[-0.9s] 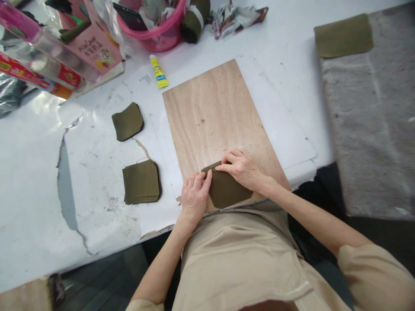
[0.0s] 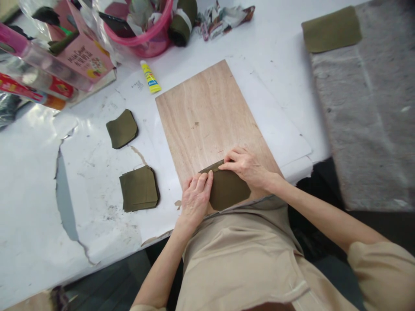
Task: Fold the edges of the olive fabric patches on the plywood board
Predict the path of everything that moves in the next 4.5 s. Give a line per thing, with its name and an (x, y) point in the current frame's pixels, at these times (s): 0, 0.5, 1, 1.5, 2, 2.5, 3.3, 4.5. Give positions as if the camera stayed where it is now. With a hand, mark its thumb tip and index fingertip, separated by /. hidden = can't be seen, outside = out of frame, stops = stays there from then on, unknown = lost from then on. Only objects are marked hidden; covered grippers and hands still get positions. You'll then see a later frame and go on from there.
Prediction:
left hand: (207, 187)/(213, 172) (210, 185)/(217, 169) (211, 183)/(220, 168) (212, 181)/(222, 166) (215, 179)/(226, 164) (216, 178)/(227, 163) (219, 174)/(232, 161) (204, 187)/(198, 180)
right hand: (226, 166)/(220, 169) (229, 164)/(224, 166) (232, 163)/(227, 165) (235, 160)/(230, 162) (236, 161)/(231, 163) (238, 160)/(233, 159) (240, 160)/(232, 159) (227, 168)/(228, 168)

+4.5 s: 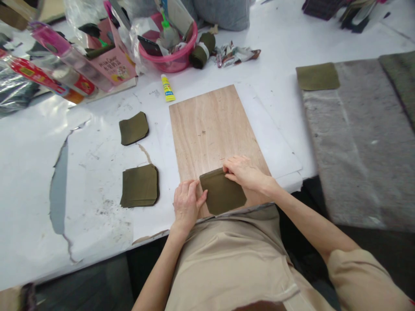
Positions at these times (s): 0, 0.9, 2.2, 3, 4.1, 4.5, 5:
olive fabric patch: (222, 191) (182, 179) (138, 186) stops
left hand: (204, 190)/(199, 182) (159, 177)/(167, 180) (206, 189)/(207, 190) (209, 184)/(208, 186) (207, 184)/(209, 181) (205, 185)/(208, 184) (205, 187)/(208, 183)
right hand: (227, 175)/(228, 174) (227, 179)/(225, 174) (230, 188)/(232, 188) (217, 181)/(217, 179) (217, 181)/(215, 182) stops

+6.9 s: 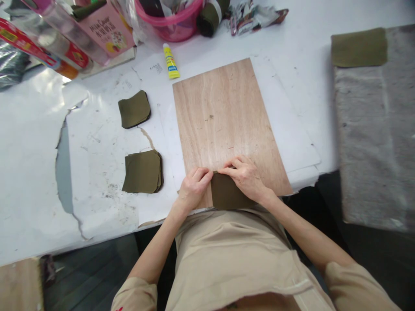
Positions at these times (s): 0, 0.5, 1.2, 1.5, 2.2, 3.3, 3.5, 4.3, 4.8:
left hand: (208, 178)/(213, 174) (210, 180)/(214, 174) (213, 184)/(219, 172) (212, 184)/(218, 171) (214, 183)/(220, 171) (214, 182)/(224, 169) (216, 180)/(225, 169) (218, 181)/(228, 168) (219, 180)/(230, 169)
right hand: (226, 172)/(218, 172) (226, 172)/(218, 173) (226, 173)/(218, 172) (230, 171)/(225, 172) (237, 170)/(231, 171) (240, 171)/(231, 170) (239, 172)/(232, 170) (243, 170)/(236, 169) (244, 171)/(236, 169)

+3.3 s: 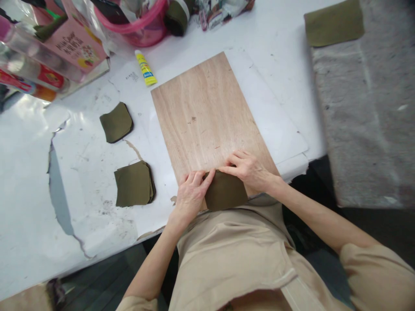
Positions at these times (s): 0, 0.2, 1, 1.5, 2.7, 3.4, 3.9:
right hand: (227, 170)/(220, 170) (227, 171)/(220, 170) (230, 169)/(224, 169) (232, 170)/(224, 169) (232, 167)/(226, 168) (219, 173)/(217, 172) (222, 170)/(218, 171)

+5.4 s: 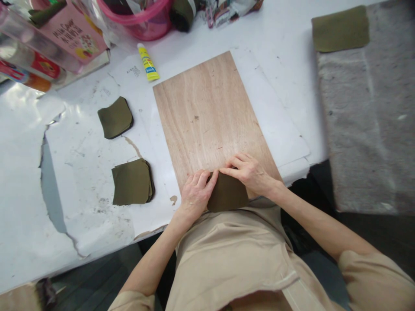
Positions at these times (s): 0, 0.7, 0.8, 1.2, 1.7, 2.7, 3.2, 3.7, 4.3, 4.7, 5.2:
left hand: (210, 184)/(217, 171) (212, 184)/(221, 170) (212, 184)/(222, 170) (213, 183)/(224, 170) (215, 183)/(226, 169) (216, 181)/(230, 168) (216, 181)/(232, 167) (217, 181)/(233, 167) (218, 182)/(231, 169) (196, 186)/(204, 173) (191, 186)/(196, 175)
right hand: (228, 173)/(220, 171) (232, 172)/(225, 171) (231, 172)/(225, 170) (236, 170)/(229, 169) (239, 169)/(231, 168) (241, 169)/(235, 168) (244, 169)/(237, 166) (245, 169)/(238, 167) (245, 171)/(235, 166) (249, 171)/(238, 166) (232, 173)/(234, 168)

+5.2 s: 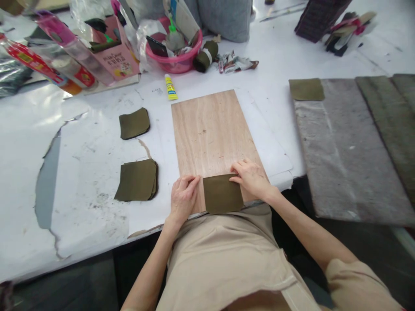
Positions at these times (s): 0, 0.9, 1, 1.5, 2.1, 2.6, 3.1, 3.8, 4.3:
olive fabric patch: (222, 194) (189, 193) (169, 185) (139, 180) (145, 178) (145, 178) (144, 178) (136, 181) (133, 176)
left hand: (193, 187)/(199, 177) (174, 184)/(174, 180) (159, 181)/(164, 183) (121, 180)/(123, 179) (126, 181)/(122, 177) (126, 182)/(123, 177) (126, 181)/(122, 177) (120, 183)/(122, 167) (133, 176)/(134, 179)
right hand: (230, 178)/(233, 174) (168, 177)/(178, 176) (154, 174)/(164, 174) (130, 167)/(126, 159) (138, 173)/(141, 160) (138, 172)/(143, 163) (138, 171)/(140, 162) (134, 176)/(127, 173) (129, 172)/(123, 169)

